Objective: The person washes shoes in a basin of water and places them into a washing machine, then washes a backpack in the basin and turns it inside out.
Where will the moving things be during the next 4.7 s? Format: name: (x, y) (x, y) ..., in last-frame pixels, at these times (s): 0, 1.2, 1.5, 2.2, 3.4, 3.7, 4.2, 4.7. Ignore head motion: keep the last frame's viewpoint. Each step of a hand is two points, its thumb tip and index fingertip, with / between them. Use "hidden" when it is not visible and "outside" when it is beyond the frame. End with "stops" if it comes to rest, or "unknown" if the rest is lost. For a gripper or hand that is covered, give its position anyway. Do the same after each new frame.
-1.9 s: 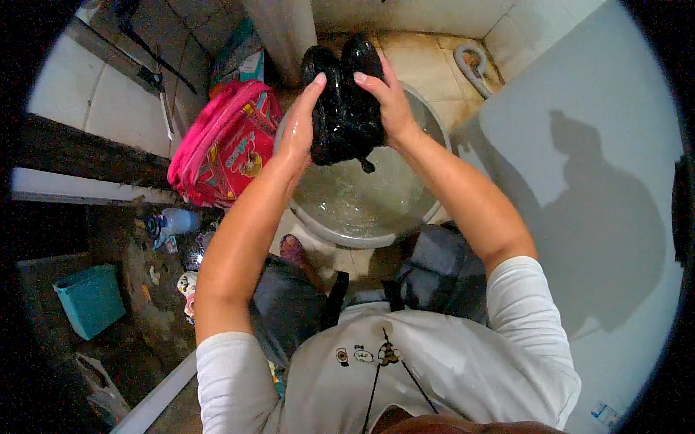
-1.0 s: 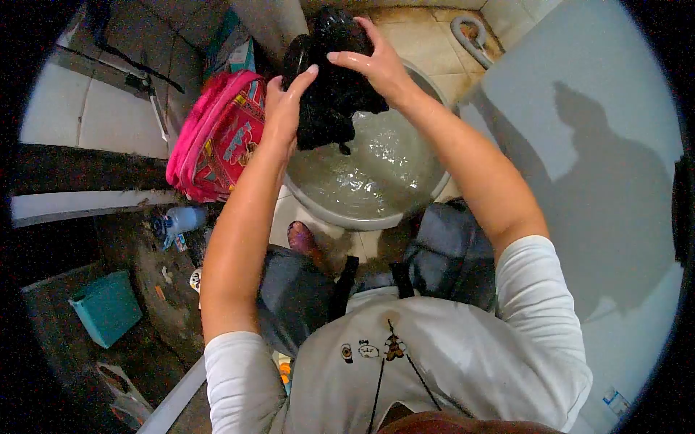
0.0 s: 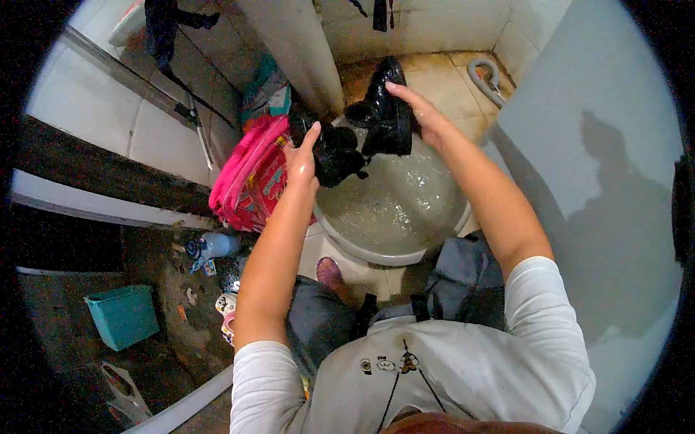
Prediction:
black high-top shoe: (328, 150) (330, 150) (321, 149) (312, 161) (331, 164) (375, 173) outside hidden
black high-top shoe: (389, 109) (364, 137) (355, 124) (337, 134) (354, 147) (398, 171) hidden hidden
left hand: (318, 125)/(307, 128) (300, 125)/(327, 115) (293, 129)/(319, 115) (309, 134)/(327, 121) (315, 130)/(335, 124) (248, 153)/(270, 150) (264, 135)/(283, 131) unknown
right hand: (388, 83)/(383, 88) (358, 100)/(348, 118) (359, 125)/(356, 115) (349, 139)/(351, 123) (373, 146)/(373, 138) (396, 157)/(393, 147) unknown

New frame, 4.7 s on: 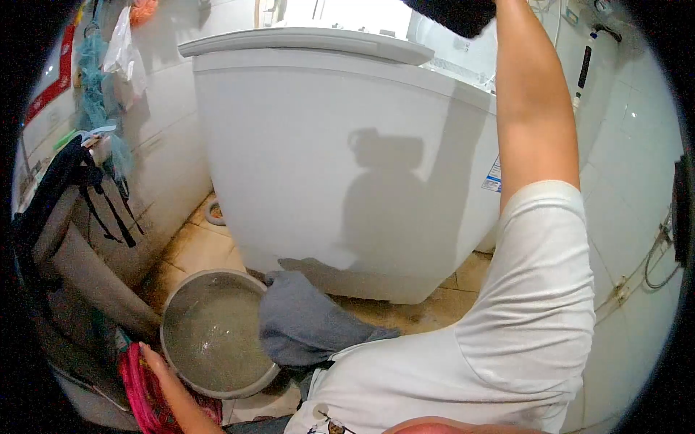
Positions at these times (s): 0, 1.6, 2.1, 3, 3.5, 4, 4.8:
black sneaker with striped strap: hidden hidden hidden outside outside outside (220, 349)

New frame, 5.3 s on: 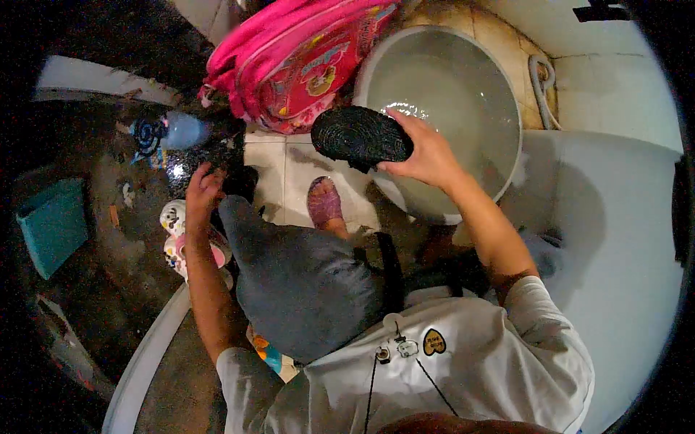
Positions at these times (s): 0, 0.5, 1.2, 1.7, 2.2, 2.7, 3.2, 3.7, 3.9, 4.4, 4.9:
black sneaker with striped strap: (362, 137) (326, 145) (323, 146) (318, 151) (308, 157) (297, 149) (294, 150) (300, 139) (296, 140) (293, 147) (291, 163)
left hand: (219, 177)/(219, 170) (286, 138)/(295, 135) (301, 149)/(297, 146) (279, 149)/(289, 151) (261, 146)/(285, 162) (251, 150)/(266, 142) (263, 154)/(267, 150) (268, 133)/(261, 136) (292, 137)/(256, 132) (252, 140)/(237, 132) (257, 156)/(270, 150)
right hand: (388, 161)/(393, 107) (375, 123)/(366, 106) (398, 125)/(380, 133) (413, 133)/(399, 136) (343, 155)/(324, 119) (364, 117)/(356, 116) (396, 131)/(383, 135) (336, 136)/(333, 123) (329, 140)/(327, 125) (327, 140)/(324, 131) (320, 150)/(312, 138)

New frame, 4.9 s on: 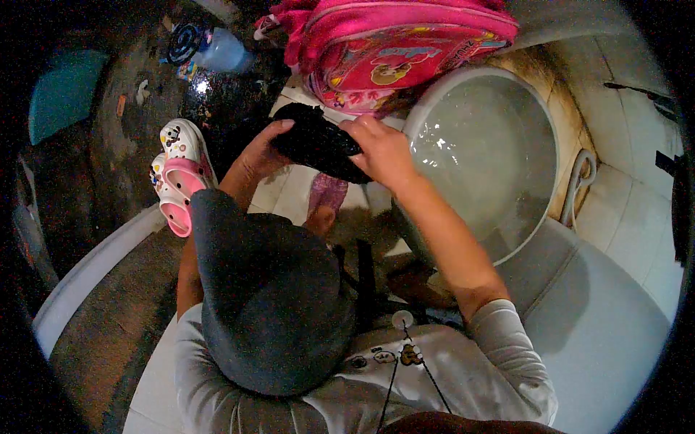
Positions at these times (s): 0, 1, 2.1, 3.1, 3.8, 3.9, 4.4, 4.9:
black sneaker with striped strap: (321, 143) (358, 130) (343, 120) (294, 114) (277, 113) (287, 114) (330, 116) (299, 122)
left hand: (290, 119)/(306, 118) (315, 109)/(321, 110) (285, 107)/(301, 106) unknown
right hand: (358, 145)/(356, 128) (454, 152)/(430, 147) (404, 106)/(391, 103) (306, 146)/(316, 105) (286, 158)/(283, 118) (291, 162)/(290, 121) (340, 152)/(342, 119) (318, 163)/(314, 126)

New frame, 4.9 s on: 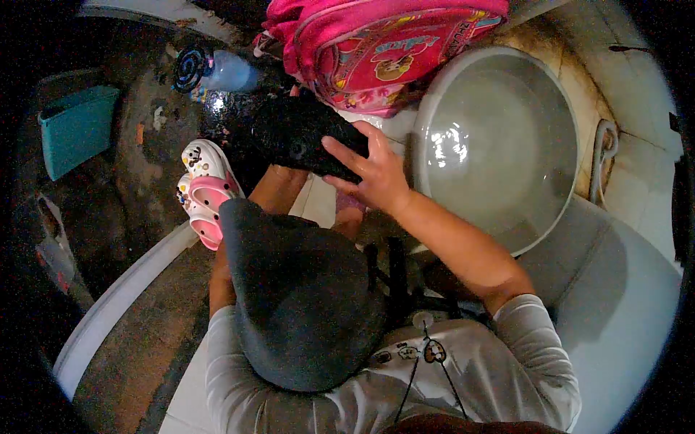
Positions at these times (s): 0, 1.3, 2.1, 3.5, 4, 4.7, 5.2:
black sneaker with striped strap: (309, 137) (503, 141) stops
black sneaker with striped strap: hidden (307, 144) (340, 142) (344, 143) (330, 152) (282, 127) (270, 122)
left hand: (287, 101)/(314, 93) (287, 139)/(282, 133) (333, 127)/(336, 118) (336, 129)/(345, 116) (327, 121)/(329, 115) (261, 124)/(292, 109) (293, 106)/(310, 99)
right hand: (335, 172)/(326, 138) (496, 148)/(493, 148) (489, 152)/(481, 148) (440, 128)/(422, 131) (349, 109)/(354, 113) (311, 151)/(319, 104) (301, 162)/(286, 126)

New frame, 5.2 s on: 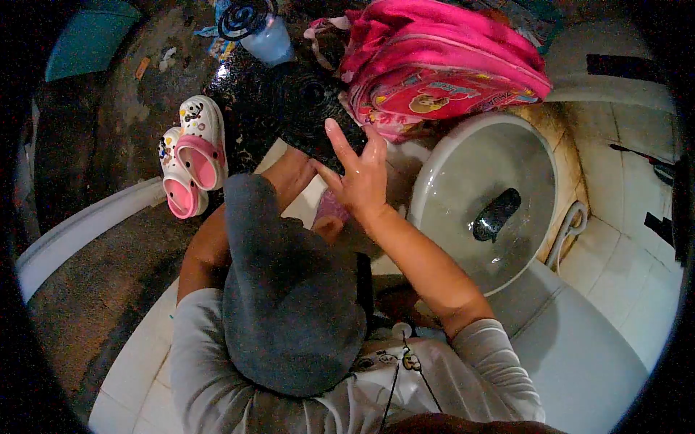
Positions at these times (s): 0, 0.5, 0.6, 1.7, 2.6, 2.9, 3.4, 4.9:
black sneaker with striped strap: (313, 111) (314, 118) (322, 115) (442, 170) (468, 187) (496, 209) (529, 261) (461, 191)
left hand: (324, 102)/(343, 102) (333, 106)/(350, 107) (335, 107)/(353, 110) (311, 111)/(320, 113) (492, 179)/(467, 166) (496, 182)/(486, 192) (553, 244)/(550, 255) (460, 182)/(461, 184)
right hand: (322, 162)/(330, 122) (321, 167)/(335, 124) (325, 169)/(346, 123) (445, 198)/(457, 178) (464, 202)/(454, 186) (492, 226)/(487, 208) (510, 272)/(513, 246) (464, 220)/(457, 218)

